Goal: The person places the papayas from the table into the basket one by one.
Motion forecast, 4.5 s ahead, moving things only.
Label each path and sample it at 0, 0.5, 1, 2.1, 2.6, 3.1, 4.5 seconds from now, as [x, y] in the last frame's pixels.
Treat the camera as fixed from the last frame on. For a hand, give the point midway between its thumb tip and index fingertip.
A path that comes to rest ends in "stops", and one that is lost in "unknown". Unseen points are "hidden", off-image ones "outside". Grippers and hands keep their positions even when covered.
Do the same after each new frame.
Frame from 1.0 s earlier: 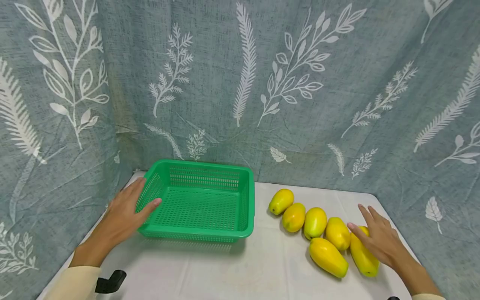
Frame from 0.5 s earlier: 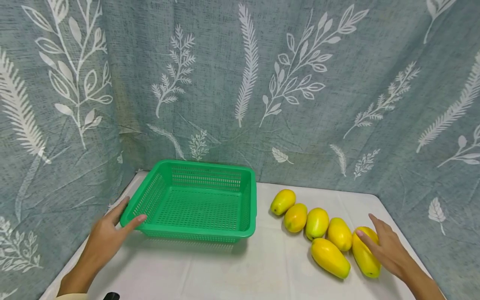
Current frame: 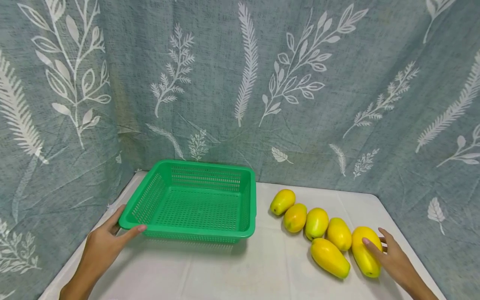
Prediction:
large yellow papaya: [366, 252] [366, 252] [367, 253] [352, 228] [327, 217] [306, 209] [247, 199]
right hand: [359, 231] [357, 239] [358, 239] [345, 214] [320, 204] [299, 195] [240, 187]

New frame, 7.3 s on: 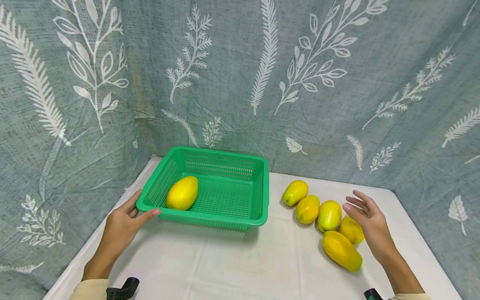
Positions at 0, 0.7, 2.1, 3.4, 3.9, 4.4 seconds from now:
small yellow papaya: [351, 229] [351, 229] [353, 229] [356, 215] [340, 208] [317, 201]
right hand: [336, 194] [348, 206] [342, 217] [345, 204] [329, 197] [307, 191]

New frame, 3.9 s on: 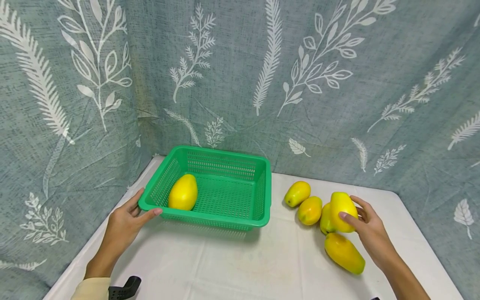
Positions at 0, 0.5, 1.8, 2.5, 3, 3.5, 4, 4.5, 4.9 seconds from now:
small yellow papaya: [343, 212] [320, 205] [261, 197] [209, 192] stops
right hand: [332, 200] [310, 193] [253, 187] [257, 186] [272, 190] [293, 196] [315, 203] [335, 213] [342, 222]

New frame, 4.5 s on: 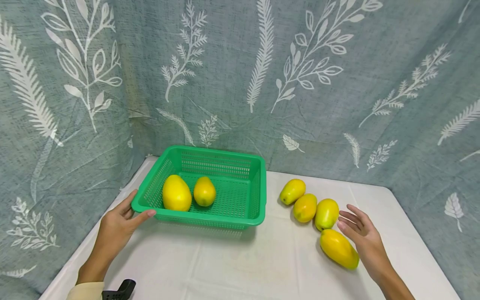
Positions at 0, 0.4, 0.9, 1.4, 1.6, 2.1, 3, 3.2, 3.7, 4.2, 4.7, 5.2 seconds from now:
long yellow-orange papaya: [339, 249] [339, 249] [339, 249] [339, 249] [339, 245] [333, 250] [322, 230] [315, 223] [294, 206] [272, 196] [252, 193] [224, 180]
right hand: [330, 208] [337, 216] [333, 224] [325, 229] [324, 229] [320, 233] [311, 217] [306, 209] [286, 195] [264, 187] [246, 184] [248, 181]

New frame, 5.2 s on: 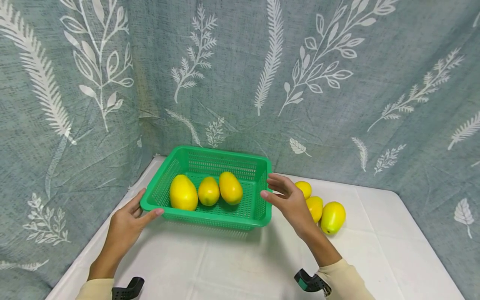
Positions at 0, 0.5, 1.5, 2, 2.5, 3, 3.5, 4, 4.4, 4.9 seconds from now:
right hand: [255, 182] [263, 186] [296, 191] [312, 193] [325, 196] [328, 200] [324, 202] [318, 205] [318, 207] [322, 206]

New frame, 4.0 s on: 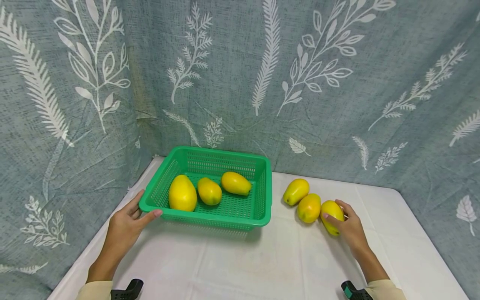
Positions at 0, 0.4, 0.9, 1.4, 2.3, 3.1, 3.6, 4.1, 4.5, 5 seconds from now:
greenish-yellow papaya: [332, 218] [332, 220] [335, 219] [331, 212] [314, 208] [294, 195] [277, 192] [260, 188] [212, 198] [212, 198]
right hand: [318, 205] [318, 207] [322, 206] [318, 199] [302, 194] [284, 185] [267, 183] [251, 178] [249, 179] [254, 182]

